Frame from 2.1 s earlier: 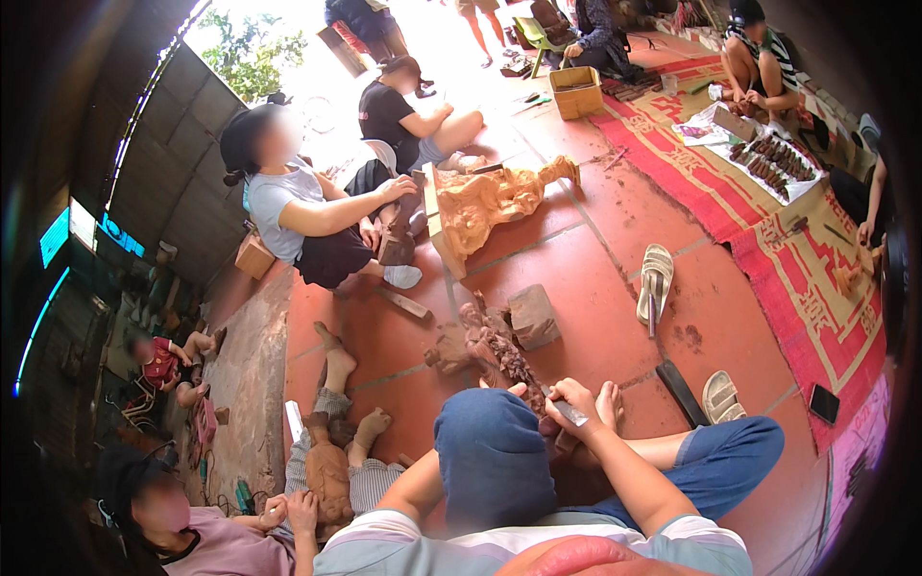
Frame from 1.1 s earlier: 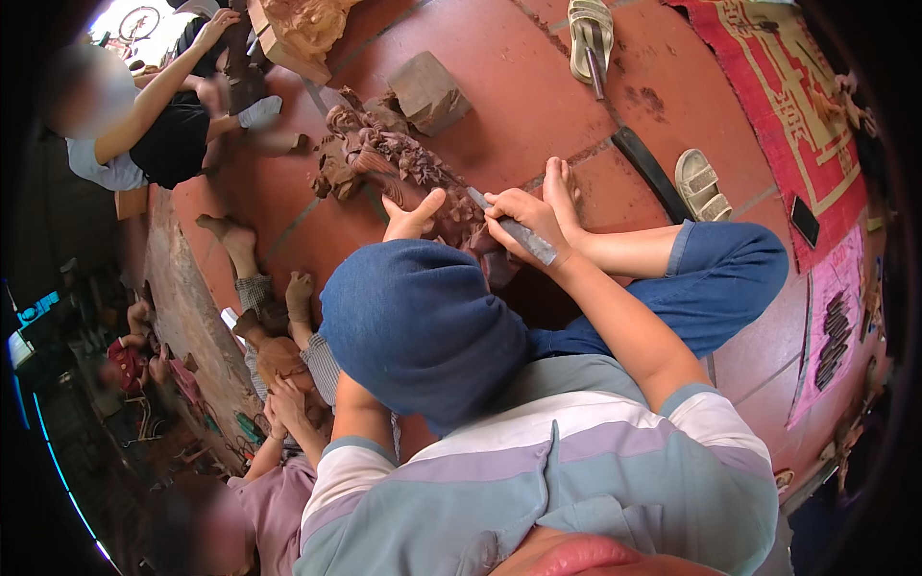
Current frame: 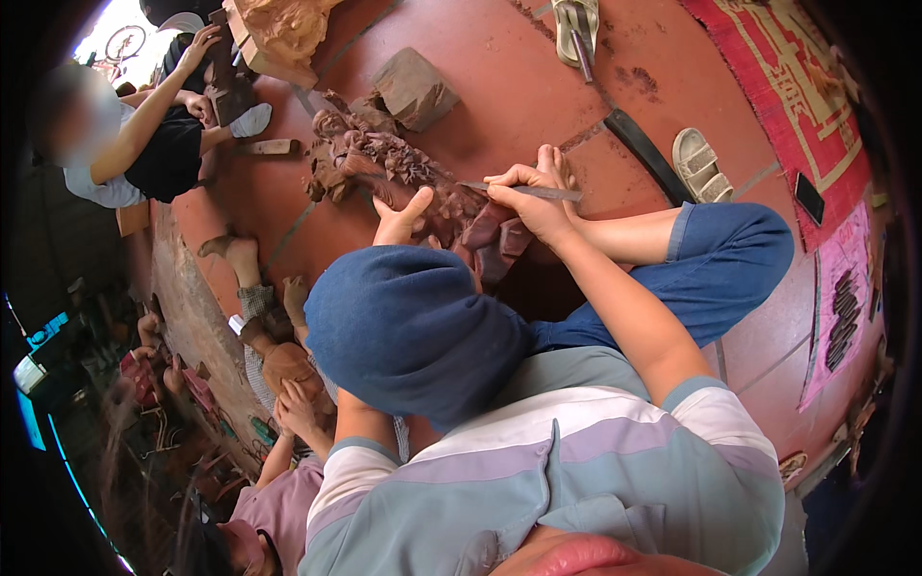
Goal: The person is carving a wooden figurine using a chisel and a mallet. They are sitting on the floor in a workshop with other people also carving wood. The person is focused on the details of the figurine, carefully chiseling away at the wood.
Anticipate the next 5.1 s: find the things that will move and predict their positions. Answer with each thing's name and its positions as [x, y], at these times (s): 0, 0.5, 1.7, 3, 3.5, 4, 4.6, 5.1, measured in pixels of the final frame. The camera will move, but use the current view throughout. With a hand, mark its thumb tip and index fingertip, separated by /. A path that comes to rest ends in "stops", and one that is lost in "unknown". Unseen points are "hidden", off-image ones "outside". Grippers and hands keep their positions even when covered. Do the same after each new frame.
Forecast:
flat metal carving chisel: [524, 190] [518, 184] [522, 196] [487, 196] [508, 204] [493, 186] [488, 188] [498, 199]
dark reddish carved wooden figurine: [411, 183] [414, 178] [411, 181] [407, 179] [403, 161] stops
left hand: [427, 191]/[374, 191] [431, 188]/[380, 184] [428, 190]/[380, 185] [430, 188]/[385, 181] [448, 212]/[427, 193] [449, 219]/[432, 200] stops

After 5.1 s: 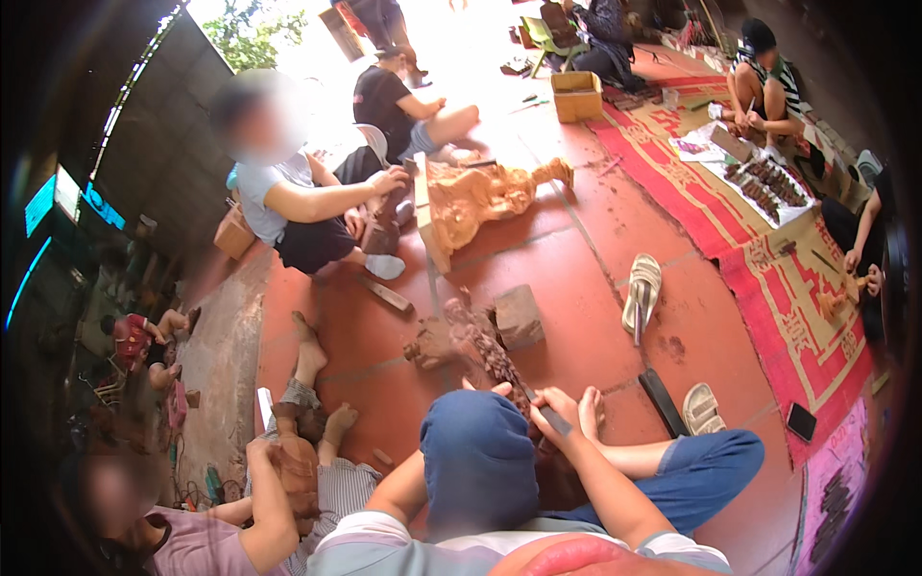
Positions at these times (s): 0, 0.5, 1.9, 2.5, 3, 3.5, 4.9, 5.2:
flat metal carving chisel: [547, 413] [556, 417] [576, 413] [573, 414] [572, 413] [579, 411] [575, 411] [590, 406]
left hand: [502, 417]/[496, 403] [501, 417]/[496, 404] [504, 419]/[502, 407] [502, 420]/[501, 409] [499, 415]/[499, 404] [197, 369]/[207, 283] unknown
right hand: [532, 407]/[536, 402] [535, 406]/[540, 401] [555, 408]/[559, 407] [554, 410]/[558, 408] [552, 414]/[555, 409] [560, 404]/[564, 403] [559, 404]/[563, 400] [570, 399]/[574, 398]

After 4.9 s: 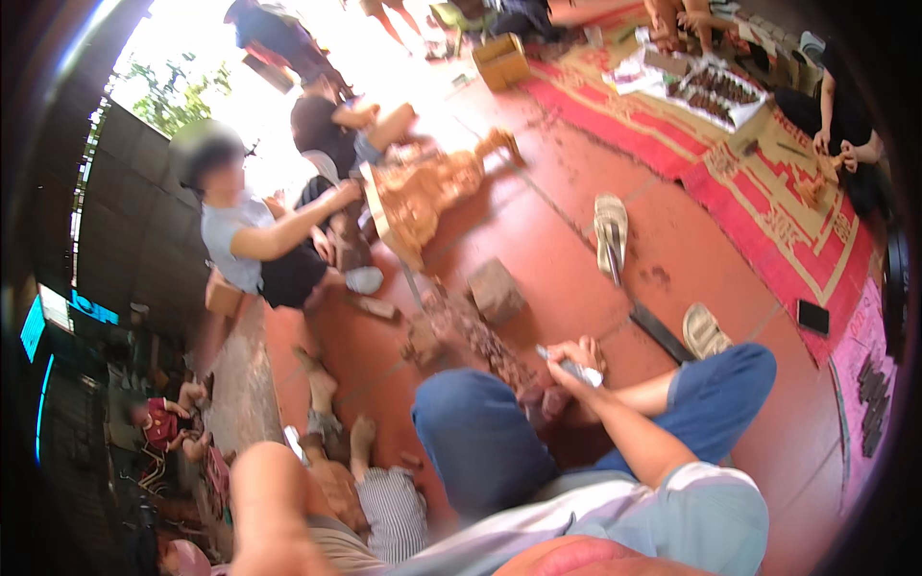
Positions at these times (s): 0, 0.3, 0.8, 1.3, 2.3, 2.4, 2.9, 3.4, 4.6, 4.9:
flat metal carving chisel: [571, 367] [584, 359] [583, 361] [576, 365] hidden hidden [579, 363] [572, 376] [554, 373] [551, 377]
right hand: [553, 365]/[556, 360] [563, 357]/[566, 355] [555, 364]/[557, 361] [549, 366]/[552, 363] [562, 361]/[565, 358] [561, 361]/[564, 358] [560, 361]/[564, 358] [551, 371]/[555, 367] [534, 371]/[534, 365] [531, 376]/[533, 371]

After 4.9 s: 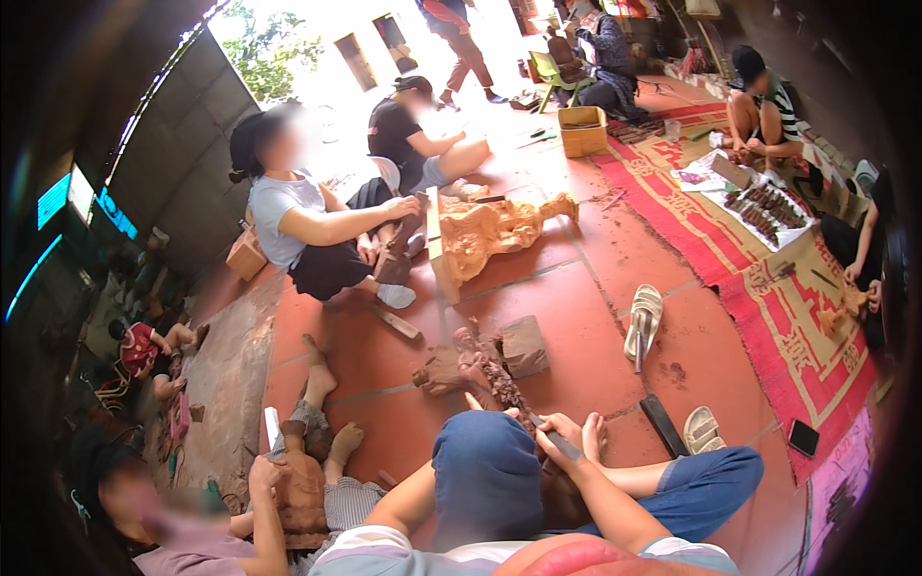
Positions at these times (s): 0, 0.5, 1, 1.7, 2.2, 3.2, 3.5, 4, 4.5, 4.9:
flat metal carving chisel: [558, 439] [557, 437] [556, 431] [554, 433] [579, 446] [558, 441] [560, 448] [556, 437] stops
dark reddish carved wooden figurine: [501, 389] [500, 390] [501, 385] [499, 391] [507, 395] [500, 407] stops
left hand: [517, 438]/[482, 413] [521, 433]/[490, 408] [525, 431]/[498, 409] [522, 428]/[499, 412] [523, 424]/[504, 411] [515, 412]/[462, 401] stops
right hand: [539, 434]/[543, 429] [540, 429]/[544, 425] [542, 429]/[547, 425] [539, 429]/[542, 425] [555, 439]/[565, 431] [542, 432]/[544, 424] stops

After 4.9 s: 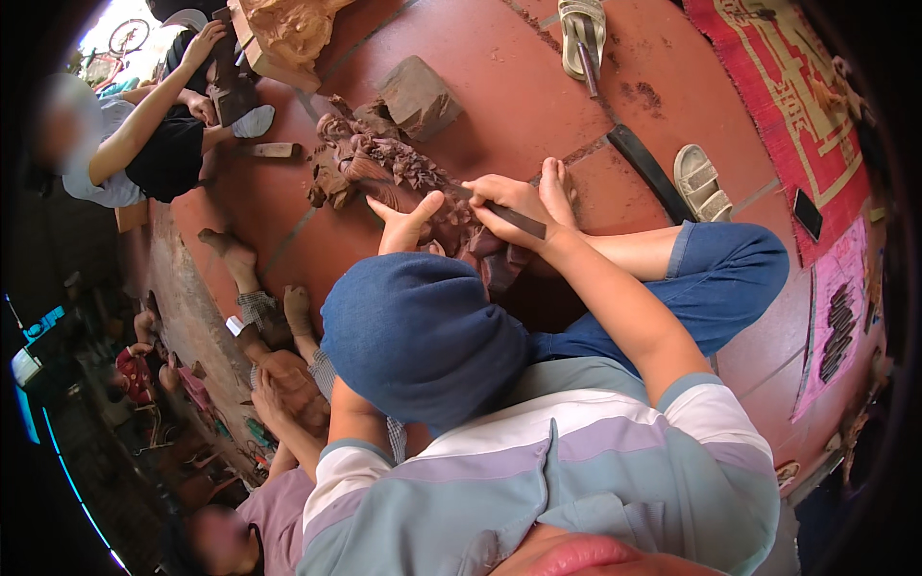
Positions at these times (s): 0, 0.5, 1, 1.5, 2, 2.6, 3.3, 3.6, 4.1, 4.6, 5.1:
flat metal carving chisel: [500, 212] [520, 225] [508, 208] [574, 208] [551, 199] [519, 192] [478, 148] [418, 163] [415, 177] [424, 169] [421, 163]
dark reddish carved wooden figurine: [415, 193] [419, 193] [417, 192] [423, 193] [414, 171] [415, 164] [422, 183] [416, 185] stops
left hand: [441, 195]/[374, 206] [440, 196]/[374, 206] [440, 195]/[368, 205] [445, 195]/[374, 203] [454, 200]/[395, 195] [445, 181]/[379, 179] [445, 209]/[373, 188] stops
right hand: [482, 209]/[485, 203] [491, 213]/[491, 207] [485, 208]/[489, 203] [542, 198]/[546, 197] [515, 188]/[516, 186] [492, 195]/[505, 182] [443, 160]/[452, 153] [396, 162]/[389, 154] [396, 170]/[380, 162] stops

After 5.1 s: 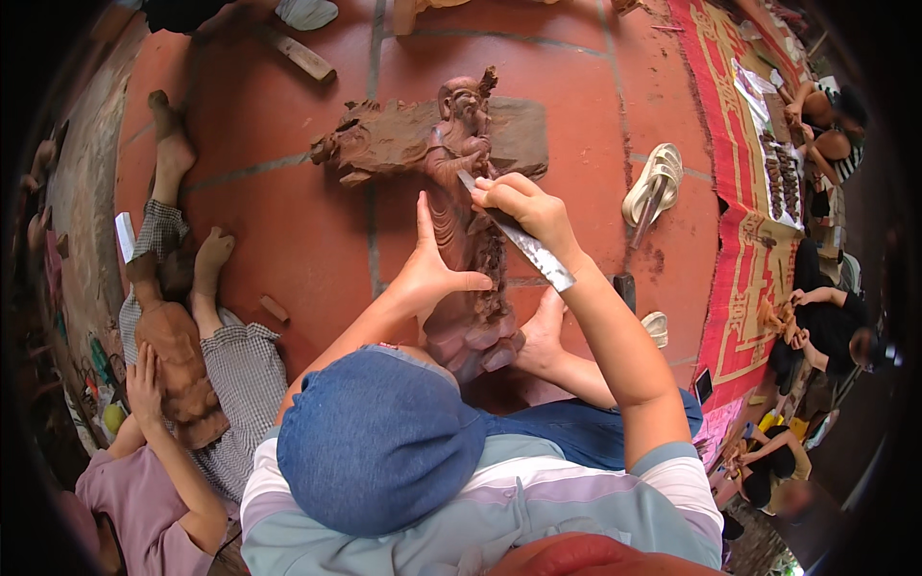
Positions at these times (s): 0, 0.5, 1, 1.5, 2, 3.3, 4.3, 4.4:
flat metal carving chisel: [519, 235] [519, 235] [544, 166] [502, 109] [524, 101] [507, 98] stops
left hand: [491, 282]/[415, 197] [488, 283]/[414, 198] [491, 283]/[415, 196] [439, 203]/[393, 158] [455, 138]/[451, 135] [454, 141]/[445, 137] stops
right hand: [482, 211]/[479, 195] [485, 212]/[480, 199] [487, 157]/[491, 156] [453, 141]/[455, 137] [461, 128]/[471, 130] [459, 139]/[460, 135] stops

